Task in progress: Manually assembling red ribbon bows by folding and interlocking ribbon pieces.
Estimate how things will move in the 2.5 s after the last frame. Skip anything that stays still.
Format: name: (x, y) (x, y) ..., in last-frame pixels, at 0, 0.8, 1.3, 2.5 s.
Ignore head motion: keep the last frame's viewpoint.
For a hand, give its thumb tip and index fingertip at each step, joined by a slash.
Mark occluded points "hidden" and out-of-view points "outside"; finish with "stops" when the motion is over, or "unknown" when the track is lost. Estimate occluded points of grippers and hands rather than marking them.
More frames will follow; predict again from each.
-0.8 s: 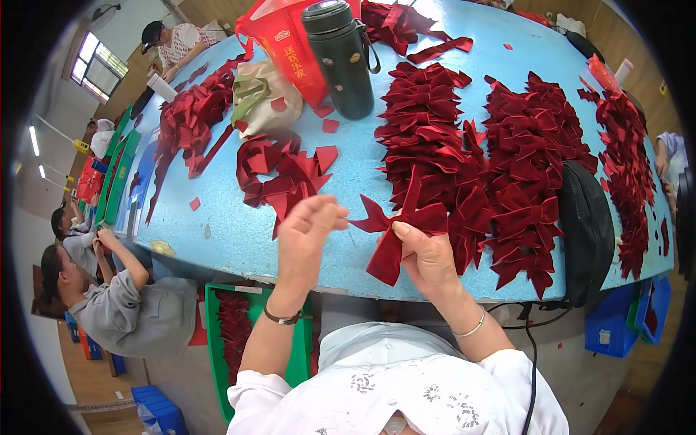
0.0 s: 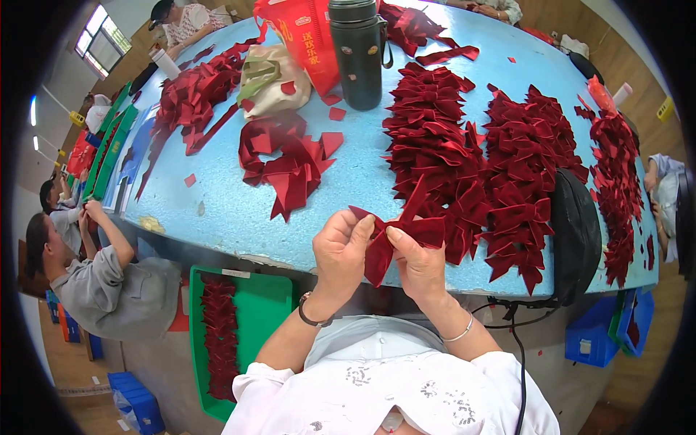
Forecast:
red ribbon bow: (390, 227) (408, 218) (402, 236) (403, 220)
left hand: (371, 219)/(372, 225) (324, 198)/(327, 198) (380, 225)/(380, 219) (365, 208)/(362, 195)
right hand: (393, 229)/(396, 225) (403, 224)/(408, 213) (398, 234)/(403, 228) (403, 223)/(406, 213)

